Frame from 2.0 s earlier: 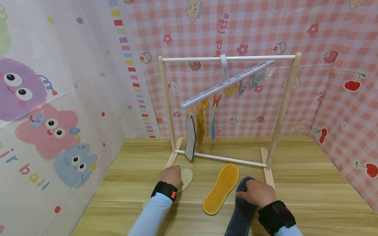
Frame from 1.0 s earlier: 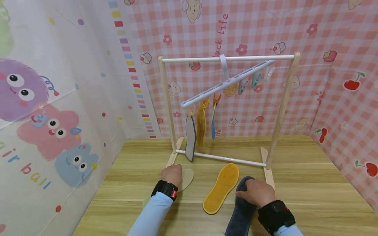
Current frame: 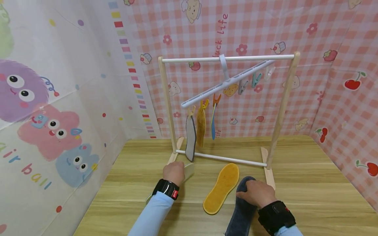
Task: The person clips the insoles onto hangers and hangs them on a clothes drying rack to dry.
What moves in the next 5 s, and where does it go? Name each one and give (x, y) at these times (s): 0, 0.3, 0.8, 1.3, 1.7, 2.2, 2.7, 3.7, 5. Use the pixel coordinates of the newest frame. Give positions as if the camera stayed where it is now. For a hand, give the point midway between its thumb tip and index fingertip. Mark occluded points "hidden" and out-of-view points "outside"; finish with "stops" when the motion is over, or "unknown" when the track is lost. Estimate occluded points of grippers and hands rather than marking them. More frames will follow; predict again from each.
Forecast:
cream and blue insole: (185, 174) (187, 171) (189, 166) (191, 164) (193, 161) (194, 158) (196, 156) (199, 153) (206, 148)
left hand: (181, 169) (182, 168) (184, 166) (186, 164) (187, 161) (189, 159) (191, 157) (194, 153) (201, 148)
right hand: (239, 191) (239, 191) (239, 192) (239, 191) (239, 190) (239, 190) (239, 189) (239, 183) (239, 176)

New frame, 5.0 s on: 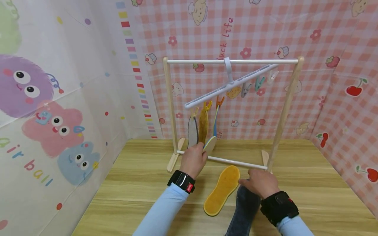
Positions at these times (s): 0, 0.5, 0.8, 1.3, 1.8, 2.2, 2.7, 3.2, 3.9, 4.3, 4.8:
cream and blue insole: (208, 149) (210, 147) (211, 146) (212, 145) (213, 144) (214, 143) (216, 142) (218, 140) (220, 138) (221, 136) (222, 133)
left hand: (203, 149) (205, 148) (206, 147) (208, 143) (209, 143) (210, 142) (211, 140) (212, 139) (214, 138) (214, 136) (216, 133)
right hand: (241, 178) (239, 172) (239, 171) (240, 169) (241, 166) (242, 162) (241, 157) (241, 153) (240, 146) (239, 141) (239, 133)

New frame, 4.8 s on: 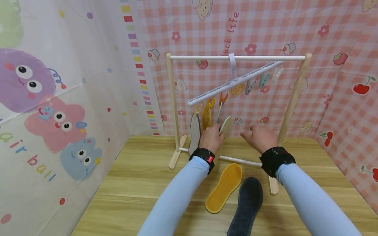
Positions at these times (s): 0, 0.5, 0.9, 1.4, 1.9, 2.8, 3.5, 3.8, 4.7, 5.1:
cream and blue insole: (225, 130) (226, 127) (228, 124) (229, 122) (230, 119) (233, 114) (233, 113) (235, 113) (234, 109) (232, 108)
pale lavender clip hanger: (234, 83) (234, 83) (234, 83) (234, 83) (234, 83) (235, 82) (235, 83) (235, 83) (227, 85) (223, 85)
left hand: (219, 131) (220, 128) (221, 125) (222, 122) (223, 120) (227, 117) stops
right hand: (243, 131) (242, 124) (241, 118) (245, 108) (245, 96) (244, 86) (244, 89) (244, 91) (238, 94) (235, 94)

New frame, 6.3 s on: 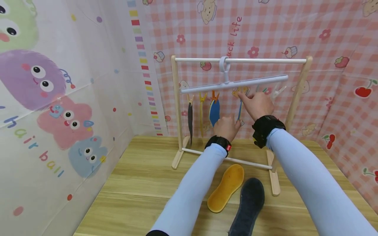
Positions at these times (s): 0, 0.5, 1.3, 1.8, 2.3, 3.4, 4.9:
left hand: (233, 122) (230, 126) (227, 134) (224, 136) (220, 139) (220, 147) (226, 162)
right hand: (238, 101) (239, 104) (242, 116) (245, 123) (246, 129) (246, 146) (244, 164)

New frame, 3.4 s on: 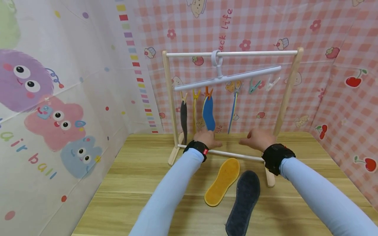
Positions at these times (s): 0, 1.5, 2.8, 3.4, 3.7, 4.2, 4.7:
left hand: (215, 142) (221, 157) (224, 165) (225, 167) stops
right hand: (240, 140) (239, 158) (236, 164) stops

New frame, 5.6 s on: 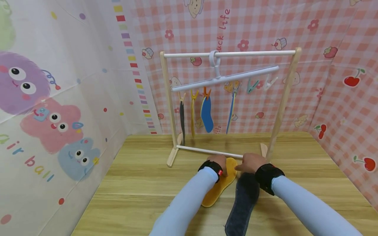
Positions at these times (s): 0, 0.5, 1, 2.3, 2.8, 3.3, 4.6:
yellow insole: (223, 183) (222, 182) (223, 178) (220, 163) (221, 158) (222, 152) (229, 135)
left hand: (223, 169) (223, 166) (222, 161) (221, 147) (223, 143) (224, 138) (227, 127)
right hand: (237, 167) (238, 166) (239, 164) (243, 157) (244, 154) (244, 148) (245, 128)

